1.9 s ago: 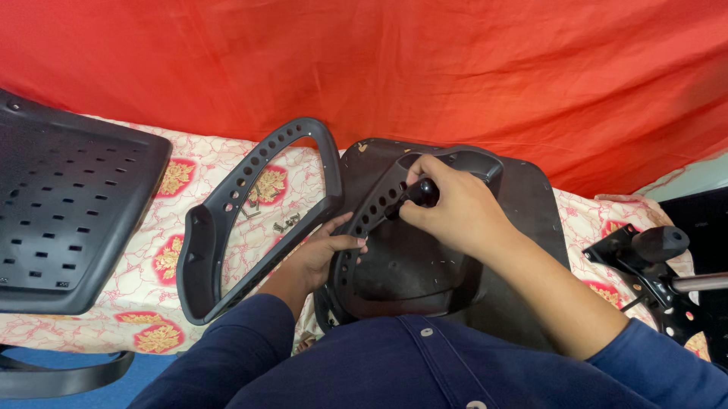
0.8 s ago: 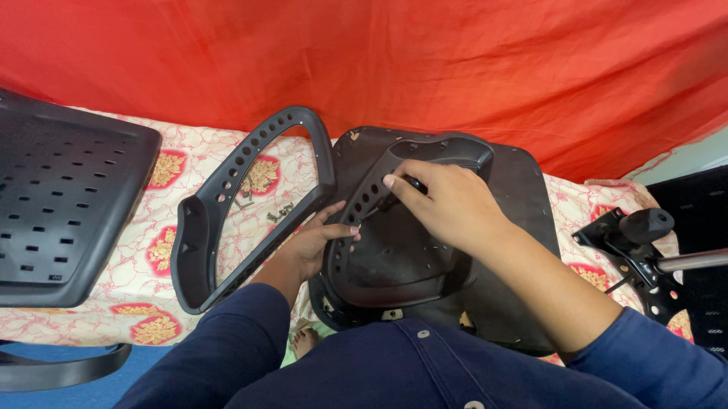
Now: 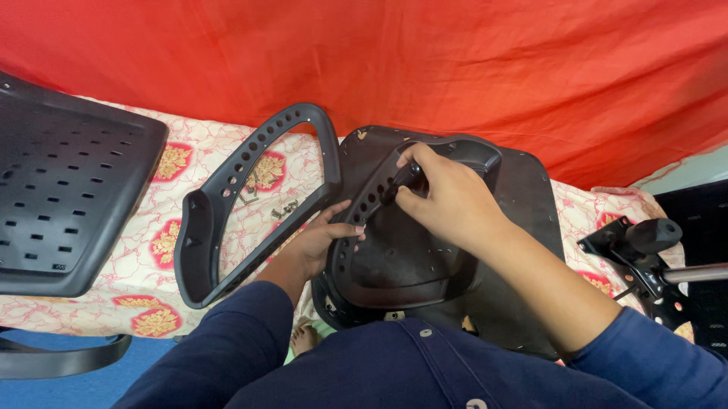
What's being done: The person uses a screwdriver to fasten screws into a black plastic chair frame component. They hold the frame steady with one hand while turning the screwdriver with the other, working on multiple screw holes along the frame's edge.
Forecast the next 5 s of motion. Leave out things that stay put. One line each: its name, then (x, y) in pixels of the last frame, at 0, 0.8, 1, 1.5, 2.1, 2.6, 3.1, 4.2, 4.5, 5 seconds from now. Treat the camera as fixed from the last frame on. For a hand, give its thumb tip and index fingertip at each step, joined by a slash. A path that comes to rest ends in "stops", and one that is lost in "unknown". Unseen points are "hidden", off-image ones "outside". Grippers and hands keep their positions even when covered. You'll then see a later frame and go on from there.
black-handled screwdriver: (398, 186) (401, 186) (399, 190) (398, 189) (399, 185) (406, 187) (407, 198) (399, 184) (401, 193) (405, 196)
right hand: (398, 192)/(406, 166) (394, 180)/(397, 170) (394, 186)/(400, 165) (389, 192)/(402, 161) (393, 195)/(405, 165) (408, 188)/(410, 160) (408, 194)/(411, 170) (393, 189)/(408, 163) (391, 181)/(402, 183) (397, 183)/(406, 181)

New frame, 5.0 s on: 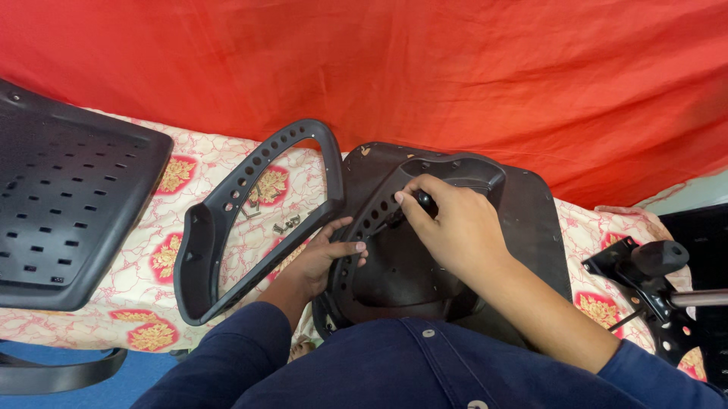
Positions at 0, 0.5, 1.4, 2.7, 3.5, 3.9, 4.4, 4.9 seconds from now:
black-handled screwdriver: (406, 210) (368, 248) (397, 280) (448, 227) (435, 221) (435, 222) (435, 221) (426, 205)
right hand: (399, 198)/(407, 195) (407, 221)/(408, 207) (389, 317)/(373, 295) (460, 222)/(474, 214) (448, 214)/(462, 208) (449, 214)/(464, 210) (447, 215)/(462, 209) (430, 187)/(451, 190)

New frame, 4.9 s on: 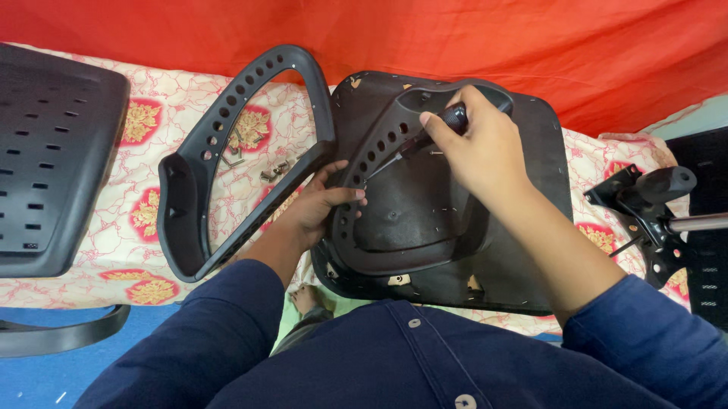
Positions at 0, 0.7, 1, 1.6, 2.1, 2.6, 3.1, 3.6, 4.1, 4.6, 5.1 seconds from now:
black-handled screwdriver: (421, 140) (405, 178) (404, 166) (397, 160) (396, 162) (393, 158) (393, 160) (393, 161) (405, 164) (410, 166) (401, 154)
black plastic armrest frame with holes: (412, 177) (408, 176) (400, 177) (398, 178) (397, 178) (397, 177) (396, 179) (396, 177) (402, 179) stops
left hand: (358, 197)/(348, 165) (355, 191)/(345, 161) (347, 189)/(341, 160) (344, 191)/(338, 163) (343, 190)/(337, 162) (343, 191)/(336, 161) (342, 192)/(335, 162) (342, 190)/(334, 160) (348, 196)/(341, 162) stops
right hand: (425, 118)/(450, 121) (415, 165)/(427, 174) (412, 160)/(429, 147) (401, 142)/(415, 141) (399, 153)/(404, 150) (396, 152)/(399, 147) (396, 155)/(410, 141) (400, 157)/(415, 148) (413, 162)/(418, 137) (415, 168)/(424, 134) (399, 163)/(410, 129)

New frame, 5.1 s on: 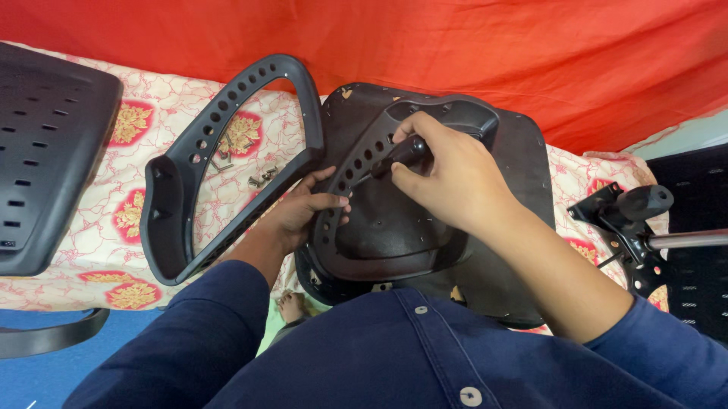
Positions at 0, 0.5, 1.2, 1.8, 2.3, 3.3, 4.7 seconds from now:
black-handled screwdriver: (391, 160) (376, 149) (376, 142) (370, 141) (372, 146) (375, 152) (379, 157)
right hand: (390, 169)/(401, 136) (376, 156)/(385, 124) (362, 140)/(372, 136) (365, 145)/(374, 121) (363, 145)/(367, 126) (368, 157)/(385, 129) (371, 151)/(391, 136)

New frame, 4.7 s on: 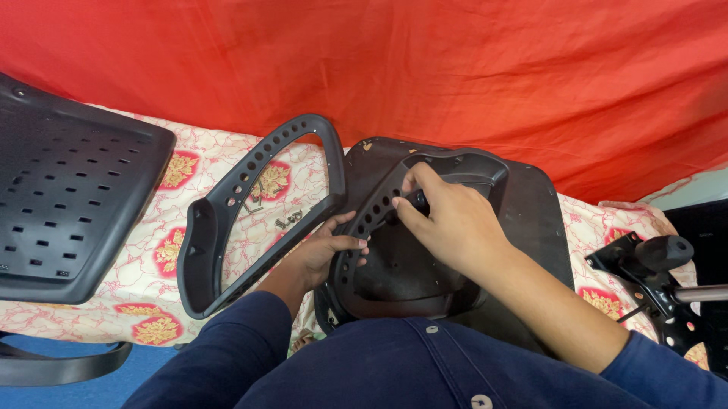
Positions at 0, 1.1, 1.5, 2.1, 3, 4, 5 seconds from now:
right hand: (396, 204)/(414, 191) (400, 204)/(404, 184) (396, 200)/(408, 200) (394, 205)/(410, 184) (399, 200)/(405, 195) (400, 211)/(410, 189) (396, 222)/(410, 194)

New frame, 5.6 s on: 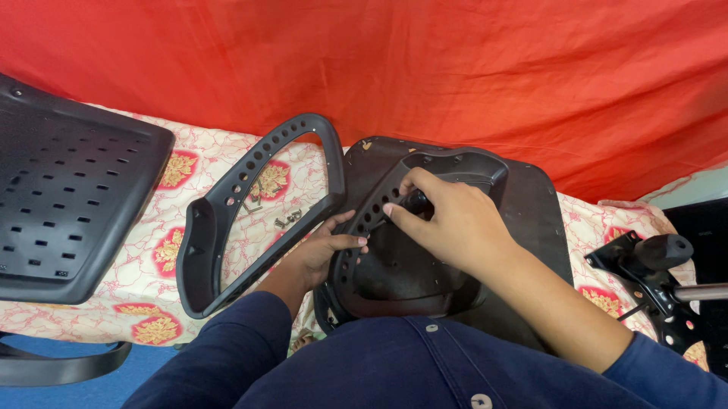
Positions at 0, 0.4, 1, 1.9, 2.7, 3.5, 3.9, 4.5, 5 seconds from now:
right hand: (394, 211)/(411, 195) (399, 206)/(411, 183) (400, 211)/(416, 199) (408, 203)/(421, 190) (402, 218)/(417, 183) (399, 201)/(410, 193) (403, 212)/(420, 184) (401, 196)/(410, 192) (401, 198)/(414, 199)

